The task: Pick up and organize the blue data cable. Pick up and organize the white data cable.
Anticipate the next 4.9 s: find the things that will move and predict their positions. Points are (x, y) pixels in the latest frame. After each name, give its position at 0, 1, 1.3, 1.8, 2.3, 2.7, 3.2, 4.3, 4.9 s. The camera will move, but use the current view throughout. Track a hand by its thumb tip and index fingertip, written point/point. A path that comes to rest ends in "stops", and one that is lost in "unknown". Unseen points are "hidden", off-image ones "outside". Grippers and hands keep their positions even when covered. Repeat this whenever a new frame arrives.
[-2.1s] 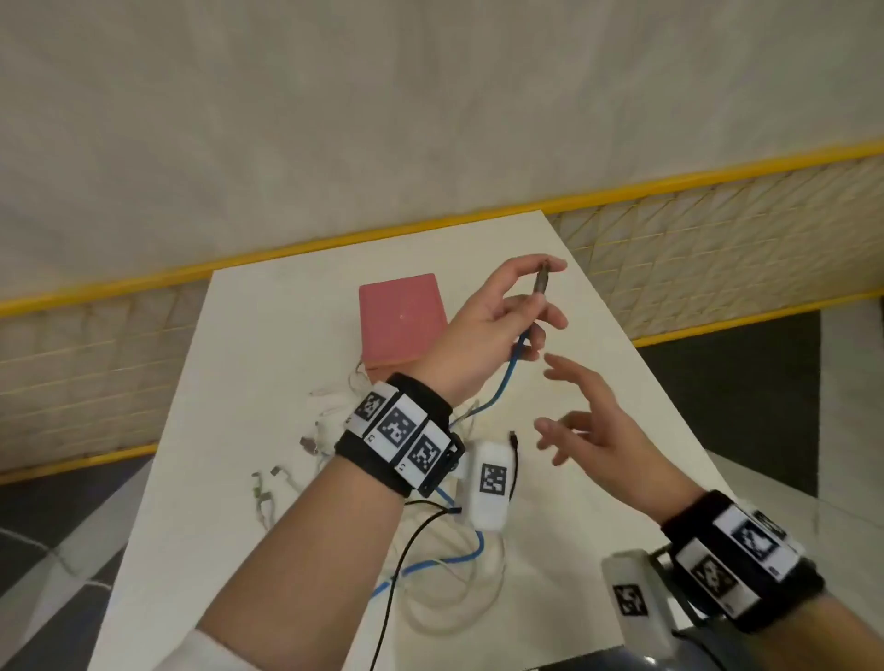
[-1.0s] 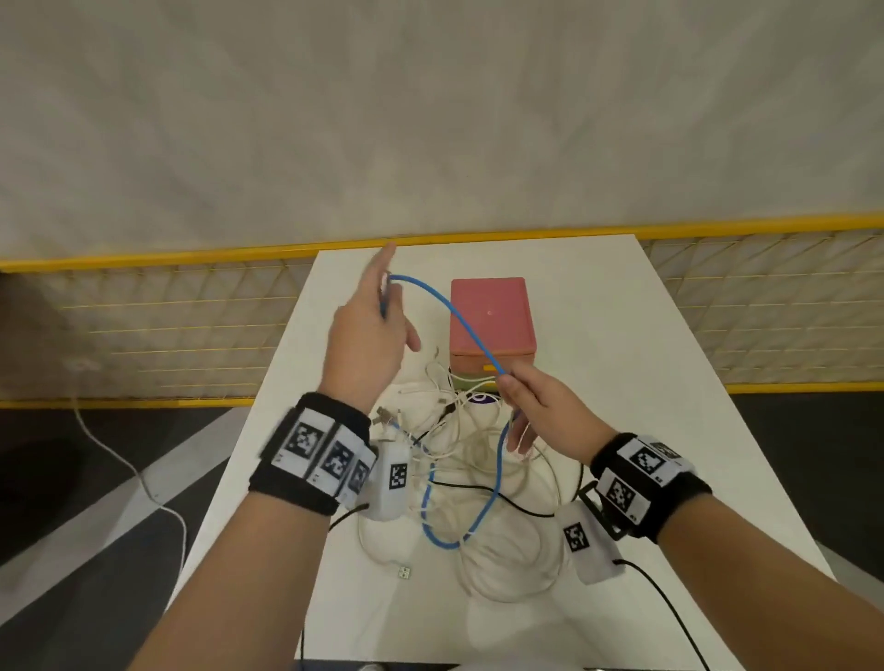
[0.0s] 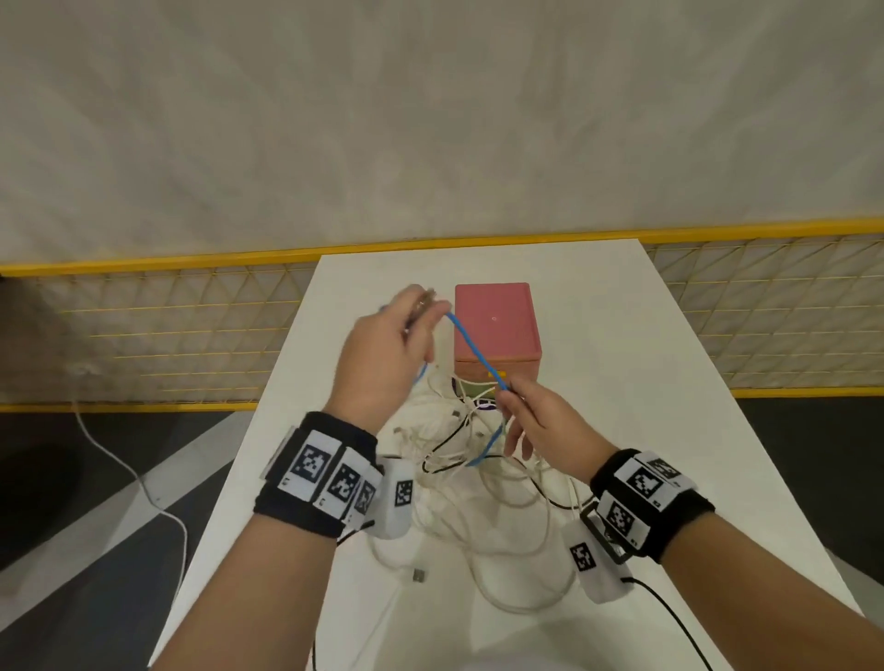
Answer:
blue data cable: (477, 353) (446, 371) (429, 395) (415, 394) (389, 386) (370, 389) (344, 392) (357, 389) (373, 392)
short white data cable: hidden hidden hidden hidden (365, 546) (368, 541) (337, 498) (369, 321) (397, 341)
left hand: (444, 305)/(438, 318) (455, 364)/(443, 377) (398, 344)/(392, 360) (375, 350)/(365, 307) (333, 374)/(341, 374) (306, 394)/(320, 394) (330, 357)/(358, 367) (322, 253)/(327, 286) (381, 298)/(374, 313)
right hand: (503, 393)/(503, 408) (486, 384)/(480, 391) (462, 374)/(482, 385) (398, 325)/(389, 330) (362, 447)/(366, 456) (359, 492)/(365, 473) (358, 411)/(360, 410) (438, 361)/(435, 391) (448, 370)/(443, 395)

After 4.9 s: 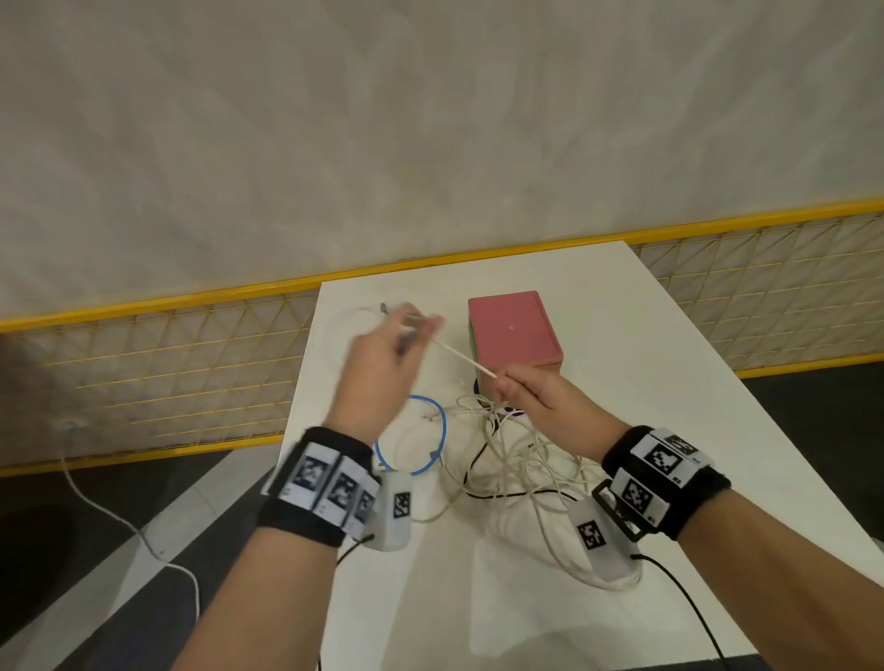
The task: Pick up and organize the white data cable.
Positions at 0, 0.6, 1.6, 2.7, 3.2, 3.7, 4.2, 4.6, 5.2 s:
blue data cable: (437, 407) (436, 407) (430, 400) (394, 394) (399, 394) (419, 400) (377, 391) (442, 410) (445, 407)
short white data cable: (463, 356) (468, 346) (449, 352) (348, 362) (356, 350) (353, 357) (356, 383) hidden hidden
white data cable: hidden hidden hidden (490, 442) (484, 397) (427, 392) (492, 399) (472, 367) (480, 318)
left hand: (437, 317)/(428, 332) (439, 322)/(427, 333) (418, 330)/(406, 334) (346, 400)/(340, 415) (373, 366)/(392, 379) (330, 271)/(333, 305) (484, 362)/(469, 396) (431, 316)/(431, 291) (424, 296)/(420, 285)
right hand: (499, 379)/(497, 404) (507, 375)/(501, 395) (496, 389)/(486, 410) (402, 509)/(408, 504) (425, 416)/(433, 416) (478, 422)/(481, 443) (482, 366)/(477, 387) (503, 390)/(504, 416) (521, 379)/(525, 404)

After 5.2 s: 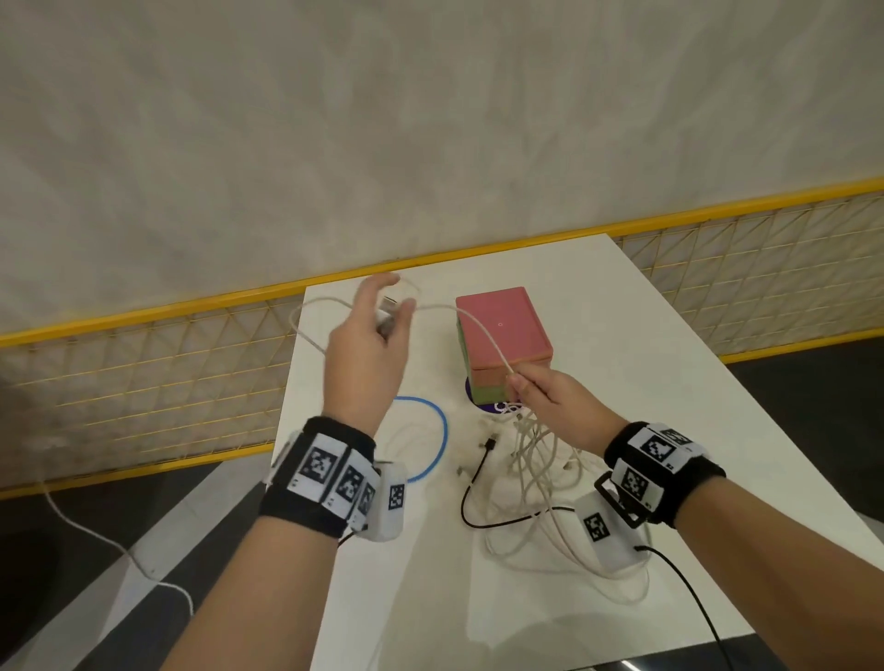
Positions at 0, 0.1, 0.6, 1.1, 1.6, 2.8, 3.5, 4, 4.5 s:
blue data cable: (438, 408) (445, 424) (442, 408) (447, 418) (445, 414) (443, 405) (451, 431) (448, 413) (447, 413)
white data cable: (470, 317) (465, 317) (478, 363) (494, 352) (478, 348) (482, 338) (512, 364) (485, 352) (495, 342)
left hand: (412, 296)/(407, 286) (477, 342)/(473, 308) (431, 300)/(425, 283) (478, 320)/(462, 326) (459, 296)/(456, 308) (440, 262)/(440, 280) (500, 339)/(501, 336) (447, 308)/(442, 312) (468, 309)/(465, 314)
right hand: (513, 376)/(518, 401) (506, 373)/(509, 397) (519, 381)/(522, 403) (517, 379)/(517, 394) (509, 401)/(503, 401) (493, 403)/(498, 409) (508, 388)/(521, 399) (506, 410)/(510, 404) (519, 385)/(509, 381)

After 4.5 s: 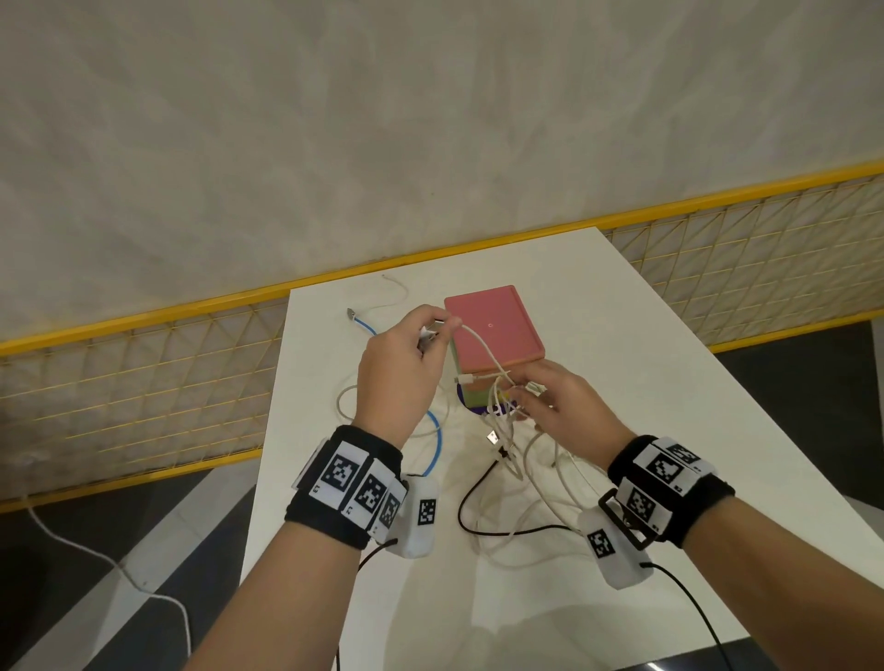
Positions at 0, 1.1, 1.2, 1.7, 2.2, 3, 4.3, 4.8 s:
blue data cable: (437, 426) (430, 408) (431, 410) (409, 402) (403, 407) (427, 435) (434, 431) (429, 417)
white data cable: (485, 349) (475, 337) (480, 346) (374, 306) (379, 356) (405, 343) hidden (439, 394)
white data cable: hidden hidden hidden hidden (520, 414) (453, 442) (486, 357) (471, 351)
left hand: (455, 316)/(452, 321) (446, 300)/(448, 304) (456, 310)/(458, 315) (367, 353)/(364, 329) (361, 387)/(348, 387) (426, 353)/(433, 376) (458, 340)/(455, 366) (432, 296)/(440, 318)
right hand: (511, 392)/(501, 387) (498, 405)/(498, 366) (483, 392)/(479, 362) (407, 307)/(397, 272) (433, 481)/(436, 464) (433, 385)/(432, 392) (507, 383)/(502, 380) (498, 387)/(495, 400)

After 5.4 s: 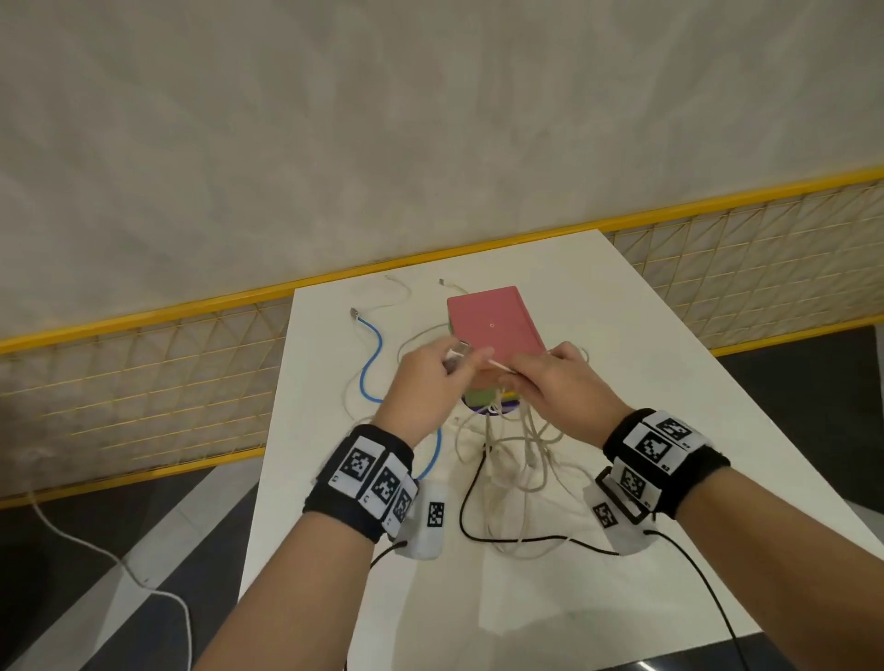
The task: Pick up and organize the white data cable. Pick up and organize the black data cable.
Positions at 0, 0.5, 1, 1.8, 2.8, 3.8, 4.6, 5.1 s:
blue data cable: (438, 437) (378, 400) (374, 397) (382, 399) (420, 406) (422, 403) (437, 410) (442, 420)
white data cable: (410, 342) (404, 347) (418, 337) (405, 350) (392, 348) (399, 354) (421, 333) (415, 338)
white data cable: (501, 368) (502, 374) (506, 371) (524, 400) (422, 312) (412, 334) (429, 306) (430, 308)
black data cable: (546, 538) (546, 538) (546, 538) (546, 538) (546, 538) (520, 520) (522, 429) (532, 405)
left hand: (490, 346)/(478, 364) (505, 366)/(499, 337) (486, 346)/(479, 354) (513, 382)/(501, 383) (392, 367)/(384, 371) (398, 386)/(394, 412) (393, 322)/(408, 349) (467, 366)/(455, 387)
right hand: (507, 374)/(513, 385) (507, 380)/(499, 382) (531, 400)/(523, 358) (524, 395)/(518, 399) (433, 308)/(379, 249) (449, 431)/(444, 434) (442, 385)/(425, 380) (462, 361)/(455, 378)

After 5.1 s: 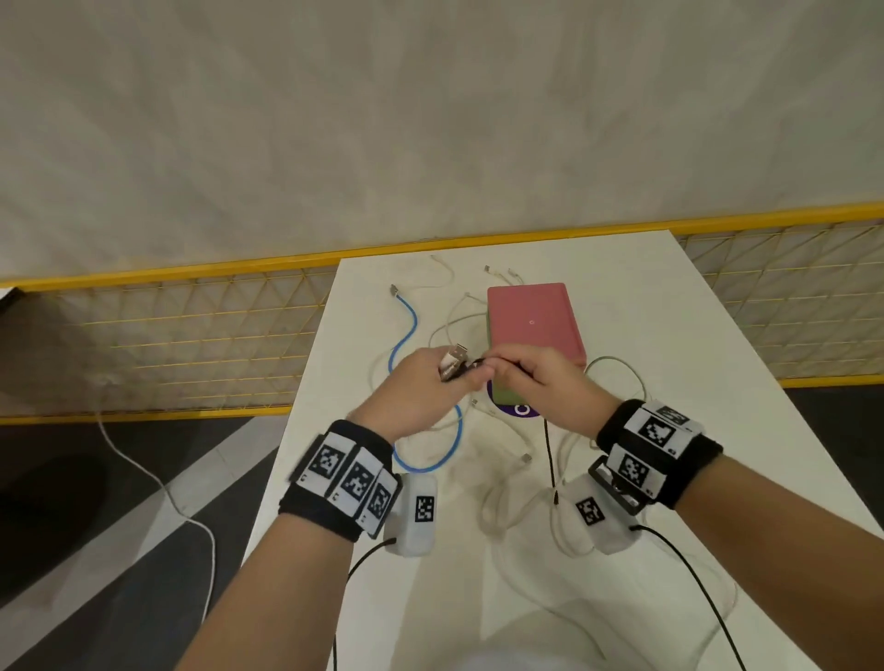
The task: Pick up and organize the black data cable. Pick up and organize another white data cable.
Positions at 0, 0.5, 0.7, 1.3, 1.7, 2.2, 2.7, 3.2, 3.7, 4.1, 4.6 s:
blue data cable: (459, 418) (461, 419) (455, 402) (452, 402) (452, 402) (450, 397) (454, 397) (453, 395) (465, 414) (465, 429) (463, 404)
white data cable: (463, 297) (465, 298) (460, 299) (444, 337) (445, 314) (453, 310) (463, 306) (458, 332) hidden hidden hidden
black data cable: (547, 436) (519, 350) (486, 350) (369, 351) (353, 381) (394, 345) (399, 309) (406, 324) (381, 378) (381, 379) (380, 370)
long white data cable: (564, 526) (564, 526) (564, 526) (564, 526) (544, 510) (506, 444) (522, 467) (531, 304) (595, 433) (572, 441) (538, 317)
left hand: (493, 365)/(478, 385) (488, 351)/(472, 359) (447, 336)/(434, 338) (439, 360)/(434, 347) (439, 373)/(426, 371) (411, 315)/(426, 329) (422, 282)/(421, 318) (441, 308)/(428, 341) (500, 319)/(482, 335) (503, 326)/(500, 308) (472, 310)/(438, 256)
right hand: (489, 359)/(479, 376) (503, 348)/(488, 360) (521, 372)/(508, 386) (472, 343)/(450, 306) (517, 415)/(508, 412) (471, 347)/(468, 354) (465, 394)/(474, 420) (529, 322)/(547, 348) (517, 322)/(530, 354) (515, 329)/(527, 352) (533, 329)/(539, 350)

